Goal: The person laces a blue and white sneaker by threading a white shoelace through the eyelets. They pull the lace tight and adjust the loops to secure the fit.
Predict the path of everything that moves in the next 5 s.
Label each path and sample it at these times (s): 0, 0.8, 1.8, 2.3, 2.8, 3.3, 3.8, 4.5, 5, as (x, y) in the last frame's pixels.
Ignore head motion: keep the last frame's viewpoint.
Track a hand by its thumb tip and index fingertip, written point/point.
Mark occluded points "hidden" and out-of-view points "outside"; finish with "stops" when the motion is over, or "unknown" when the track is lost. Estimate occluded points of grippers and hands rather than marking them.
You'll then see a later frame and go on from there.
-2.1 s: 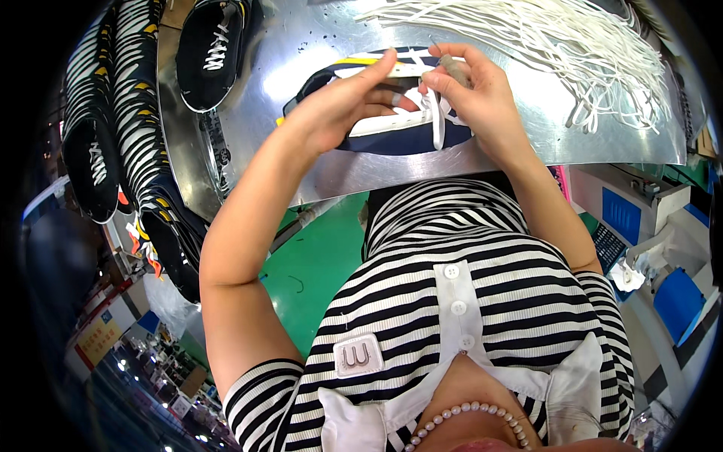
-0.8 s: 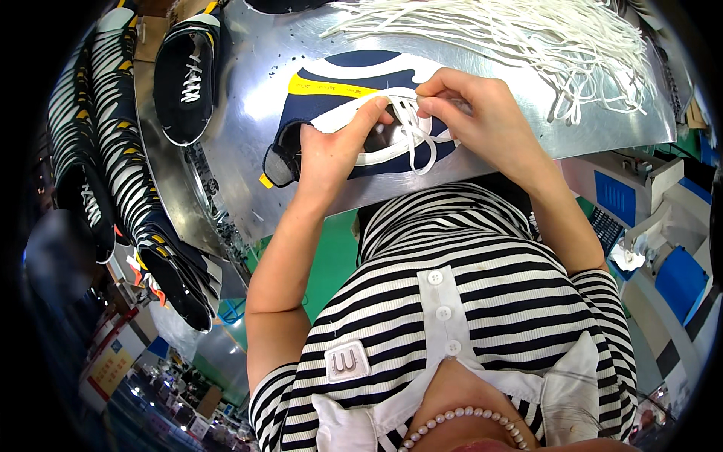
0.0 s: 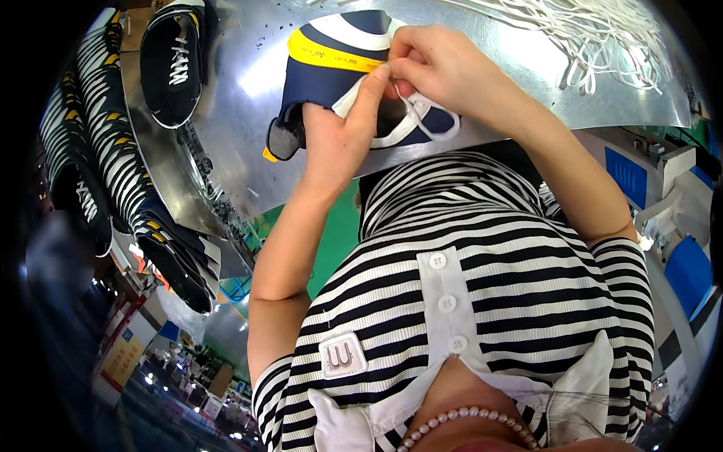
blue and white sneaker upper: (359, 86) (380, 100) (370, 105) (364, 106) (370, 98) (377, 105) (365, 101) (367, 86) (368, 93)
white shoelace: (424, 113) (425, 82) (420, 99) (414, 99) (408, 90) (389, 98) (409, 118) (419, 84) (411, 76)
lacing hook with gray wrapped handle: hidden (406, 30) (419, 43) (423, 58) (419, 51) (414, 69) (438, 35) (456, 120) (437, 57)
left hand: (387, 66)/(397, 85) (238, 173)/(253, 140) (387, 127)/(376, 123) (401, 111)/(347, 65) (386, 82)/(346, 45) (377, 114)/(368, 57) (384, 195)/(371, 143) (382, 110)/(368, 98) (406, 118)/(392, 96)
right hand: (391, 66)/(400, 73) (407, 21)/(407, 19) (409, 65)/(396, 34) (404, 70)/(398, 53) (405, 59)/(397, 48) (410, 77)/(400, 68) (412, 42)/(405, 33) (426, 135)/(427, 137) (408, 66)/(405, 57)

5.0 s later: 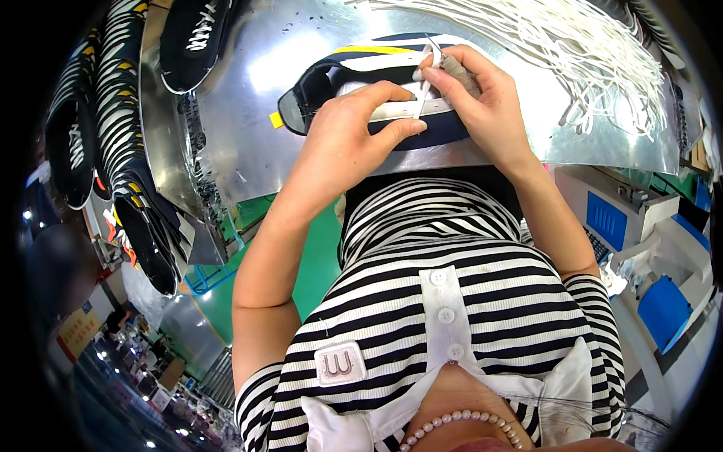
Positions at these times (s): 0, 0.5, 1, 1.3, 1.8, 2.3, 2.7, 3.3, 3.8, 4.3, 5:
blue and white sneaker upper: (382, 94) (396, 87) (395, 88) (392, 85) (393, 100) (392, 113) (389, 112) (385, 97) (400, 106) (406, 92) (403, 98)
white shoelace: (427, 85) (436, 88) (437, 84) (425, 78) (435, 148) (436, 118) (439, 120) (416, 119) (443, 116) (421, 115) (432, 98)
lacing hook with gray wrapped handle: (455, 71) (473, 135) (465, 130) (453, 123) (433, 111) (450, 70) (447, 74) (450, 85) (453, 94) (457, 85) (463, 74)
left hand: (414, 124)/(403, 101) (421, 111)/(404, 96) (424, 113)/(408, 96) (424, 129)/(428, 110) (416, 148)/(411, 136) (424, 125)/(378, 66) (401, 98)/(376, 79) (401, 112)/(393, 78) (425, 104)/(394, 81) (415, 114)/(412, 80) (405, 80)/(385, 54)
right hand: (428, 74)/(425, 66) (460, 132)/(464, 128) (452, 128)/(454, 129) (426, 109)/(427, 121) (427, 122)/(419, 107) (423, 81)/(420, 77) (444, 83)/(443, 73) (412, 97)/(418, 83) (464, 100)/(467, 96) (421, 98)/(433, 88) (444, 72)/(449, 63)

